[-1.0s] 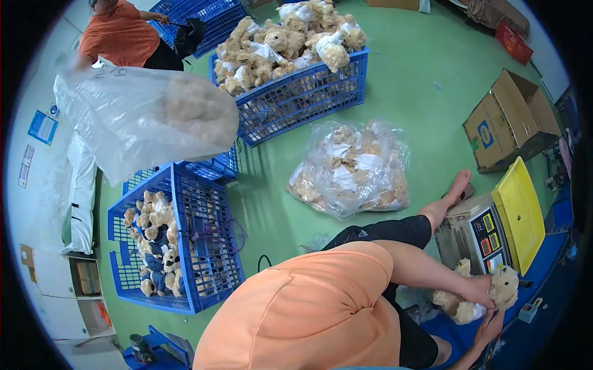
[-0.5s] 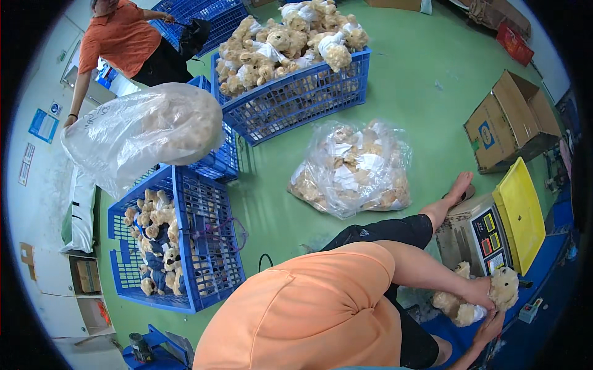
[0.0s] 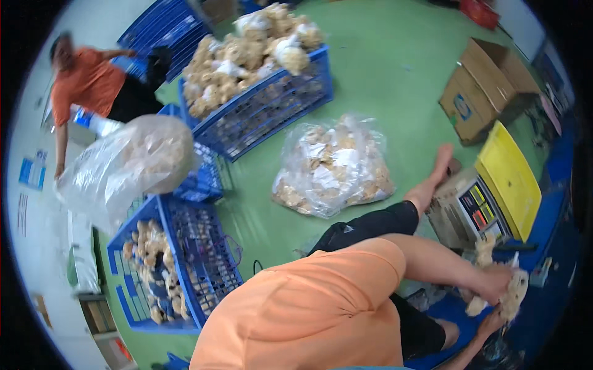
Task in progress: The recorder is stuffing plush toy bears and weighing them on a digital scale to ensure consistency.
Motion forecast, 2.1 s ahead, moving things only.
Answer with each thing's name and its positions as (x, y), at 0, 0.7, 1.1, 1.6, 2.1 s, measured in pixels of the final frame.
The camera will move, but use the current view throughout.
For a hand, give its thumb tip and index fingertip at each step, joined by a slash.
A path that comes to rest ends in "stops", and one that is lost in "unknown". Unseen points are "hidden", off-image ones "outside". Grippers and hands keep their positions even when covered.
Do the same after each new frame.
cream plush bear in white shirt: (496, 282) (520, 168) (518, 181) (518, 181) (508, 166)
left hand: (495, 298)/(502, 283) (510, 183)/(530, 174) (489, 211)/(506, 204) (416, 264)/(425, 258) (528, 181)/(539, 168)
right hand: (498, 307)/(498, 303) (505, 279)/(507, 281) (507, 277)/(505, 283) stops

